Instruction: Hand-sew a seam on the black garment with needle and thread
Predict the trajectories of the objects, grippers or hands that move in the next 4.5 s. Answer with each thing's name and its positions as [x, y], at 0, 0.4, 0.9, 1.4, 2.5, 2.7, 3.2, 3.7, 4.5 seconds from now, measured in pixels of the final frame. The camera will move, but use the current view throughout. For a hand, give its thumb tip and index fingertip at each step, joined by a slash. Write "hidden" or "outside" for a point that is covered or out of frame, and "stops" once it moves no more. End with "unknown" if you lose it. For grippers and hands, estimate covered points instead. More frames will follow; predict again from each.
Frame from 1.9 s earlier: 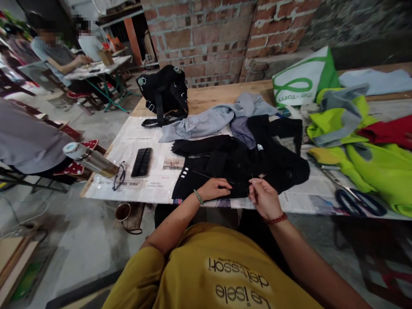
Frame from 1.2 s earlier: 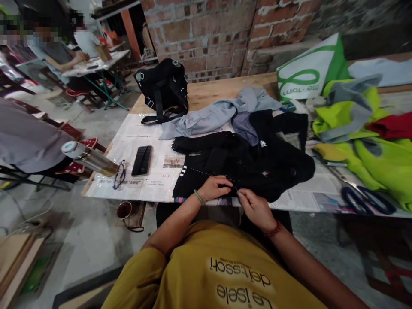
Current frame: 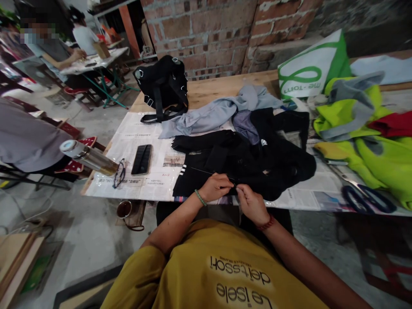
sewing needle with thread: [235, 186] [235, 187] [235, 186] [236, 187] [232, 180] [231, 181] [231, 181] [233, 180] [235, 176]
right hand: [238, 190]/[234, 189] [238, 188]/[235, 188] [236, 190]/[235, 192] [241, 187]/[240, 190] [234, 180]/[232, 180] [234, 181]/[232, 180] [233, 181]/[232, 182] [234, 177]/[235, 177] [234, 173]/[235, 178]

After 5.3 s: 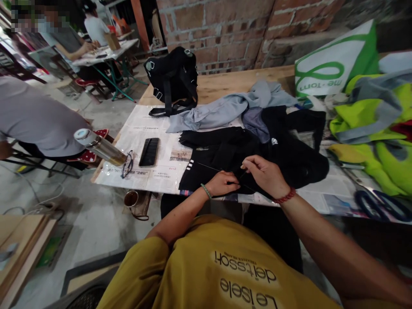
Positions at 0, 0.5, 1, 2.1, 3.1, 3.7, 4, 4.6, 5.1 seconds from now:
sewing needle with thread: [242, 167] [234, 158] hidden [244, 166] [238, 178] [240, 181] [239, 181] [238, 181] [236, 178]
left hand: [241, 187]/[239, 188] [240, 185]/[238, 187] [240, 184]/[238, 186] [239, 186]/[238, 185] [234, 185]/[234, 184] [232, 185]/[236, 185] [234, 187]/[237, 185] [236, 186]/[237, 186] [236, 184]/[236, 184]
right hand: [244, 162]/[242, 165] [238, 165]/[232, 166] unknown

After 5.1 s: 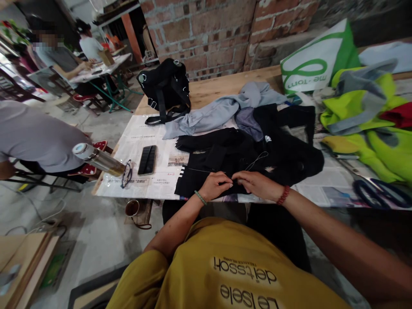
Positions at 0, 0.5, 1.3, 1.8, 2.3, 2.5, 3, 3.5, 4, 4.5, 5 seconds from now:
sewing needle with thread: [232, 179] [235, 174] [231, 180] [231, 179] [228, 180] [230, 175] [229, 162] [239, 140] [260, 115] [277, 96] [245, 145]
right hand: [239, 180]/[231, 182] [241, 177]/[231, 168] [234, 184]/[230, 184] [233, 184]/[230, 185] [232, 182]/[228, 184] [231, 180]/[228, 182] [228, 170]/[225, 170] [246, 146]/[237, 147] [265, 121]/[256, 118] [282, 101]/[272, 96] [249, 144]/[244, 144]

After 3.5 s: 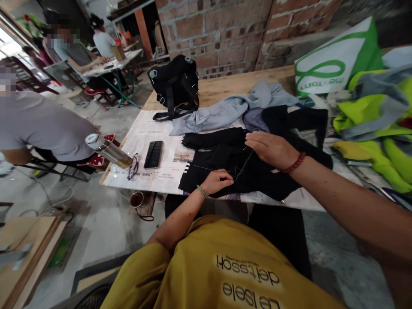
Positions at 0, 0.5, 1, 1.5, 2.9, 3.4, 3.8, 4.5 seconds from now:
sewing needle with thread: [246, 139] [269, 115] [288, 96] [251, 145] [246, 165] [239, 184] [234, 184] [231, 188]
right hand: [253, 146]/[243, 146] [274, 121]/[266, 118] [293, 101]/[284, 97] [256, 144]/[251, 143] [249, 165]/[244, 164] [243, 189]/[238, 189] [237, 188]/[233, 189] [235, 191]/[232, 194]

